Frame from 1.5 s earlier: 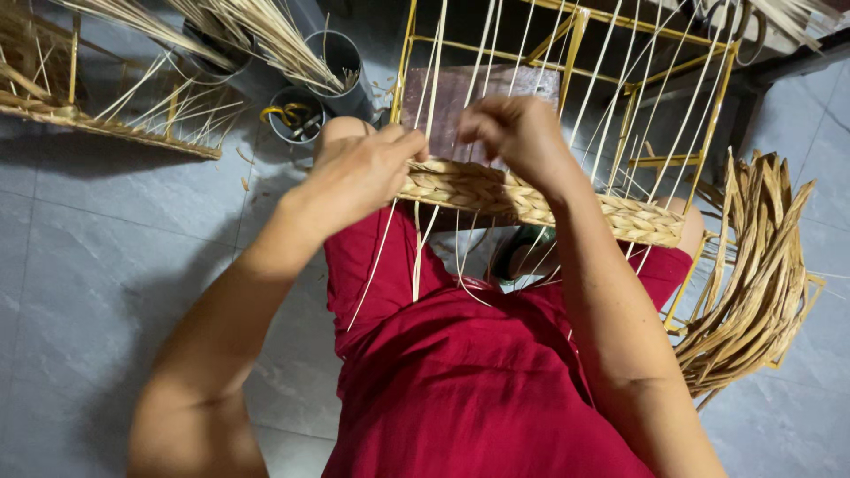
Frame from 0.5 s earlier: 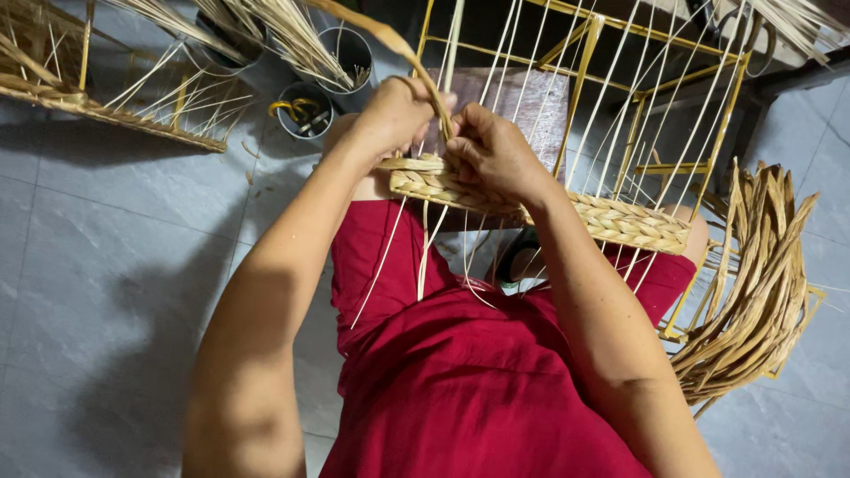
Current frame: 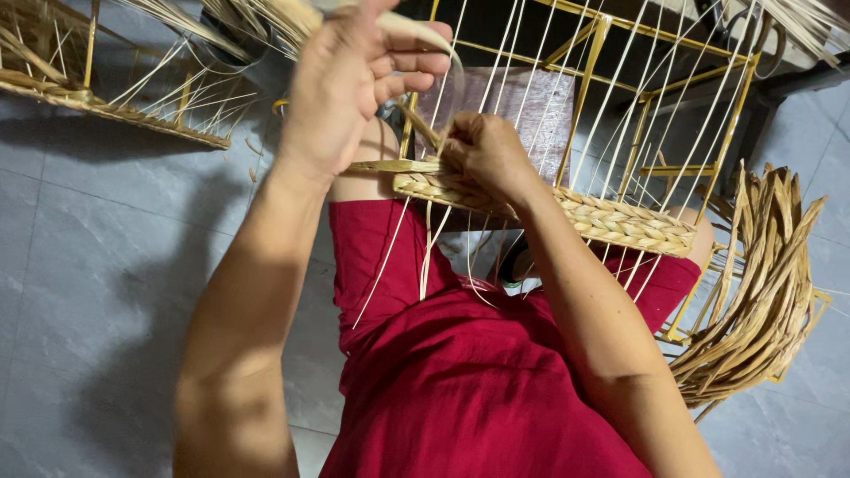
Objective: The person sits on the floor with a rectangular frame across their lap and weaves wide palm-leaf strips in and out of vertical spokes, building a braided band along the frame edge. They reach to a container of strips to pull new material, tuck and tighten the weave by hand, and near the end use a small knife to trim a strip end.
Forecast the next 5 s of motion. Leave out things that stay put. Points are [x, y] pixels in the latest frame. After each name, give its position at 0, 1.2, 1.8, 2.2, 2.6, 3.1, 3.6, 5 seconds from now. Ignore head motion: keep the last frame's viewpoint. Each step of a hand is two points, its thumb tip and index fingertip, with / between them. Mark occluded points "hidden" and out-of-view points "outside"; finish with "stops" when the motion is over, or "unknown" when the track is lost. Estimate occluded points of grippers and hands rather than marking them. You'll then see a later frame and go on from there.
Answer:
wide palm-leaf strip: [409, 113] [289, 101] [300, 83] [381, 154] [395, 161] [377, 165] [388, 153] [374, 198]
wide palm-leaf strip: [382, 166] hidden [368, 94] [382, 54] [402, 116] [277, 90] [291, 80] [427, 71]
left hand: [383, 29]/[405, 6] [407, 151]/[412, 141] [421, 128]/[417, 136] [423, 59]/[423, 87] [413, 80]/[405, 33] [381, 151]/[378, 140] [384, 147]/[386, 137] [405, 117]/[419, 122]
right hand: [445, 142]/[447, 144] [441, 143]/[439, 134] [435, 143]/[442, 137] [439, 137]/[446, 133] [430, 142]/[431, 144] [424, 134]/[428, 130] [428, 148]/[422, 131] [426, 125]/[433, 122]

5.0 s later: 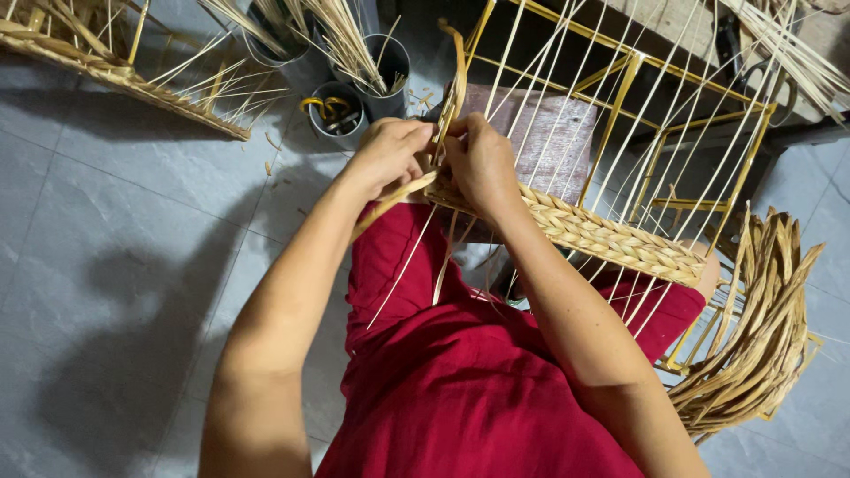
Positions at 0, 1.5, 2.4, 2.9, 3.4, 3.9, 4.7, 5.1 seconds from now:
wide palm-leaf strip: [456, 86] [385, 144] stops
bundle of thin pale reeds: [345, 42] outside [321, 22] [335, 7] [371, 22] outside stops
single thin pale reed: hidden hidden hidden outside outside [621, 100] [508, 214] [487, 291]
left hand: [428, 127]/[441, 134] outside outside [366, 43]/outside [374, 34]/[366, 29] [431, 105]/[430, 64] [527, 157]/[550, 150] [472, 130]/[490, 111]
right hand: [449, 137]/[455, 135] [476, 155]/[469, 151] [405, 80]/[402, 32] [395, 23]/[389, 20] outside [816, 113]/[803, 118] [527, 206]/[523, 201] [562, 212]/[547, 214]

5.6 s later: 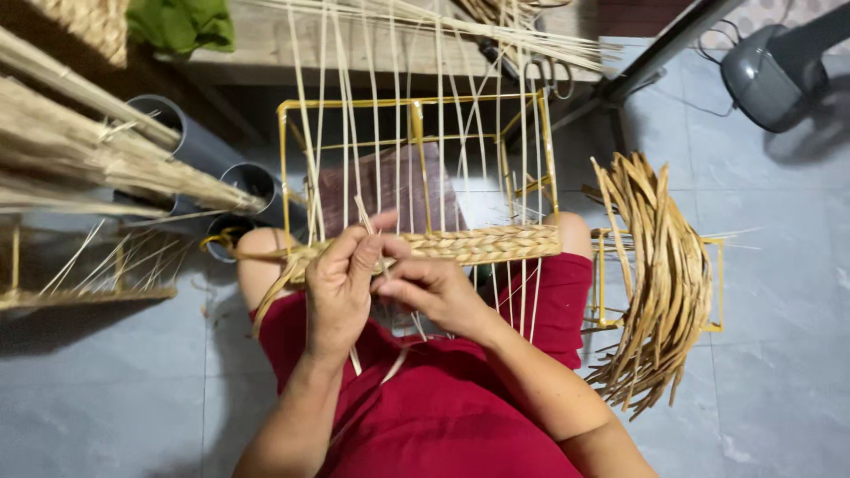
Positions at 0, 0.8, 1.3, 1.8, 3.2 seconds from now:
single thin pale reed: [392, 279] [363, 280] [389, 293] [382, 317] [443, 289]
small black-handled knife: [491, 53] [480, 52] [502, 61] [680, 135] [514, 340]
left hand: [370, 237]/[380, 221] [368, 256]/[373, 248] [398, 265]/[402, 254] [406, 244]/[404, 228] [454, 285]/[453, 259]
right hand: [391, 283]/[380, 276] [498, 79]/[508, 56] [523, 66]/[526, 59] [661, 183]/[662, 160] [516, 320]/[517, 266]

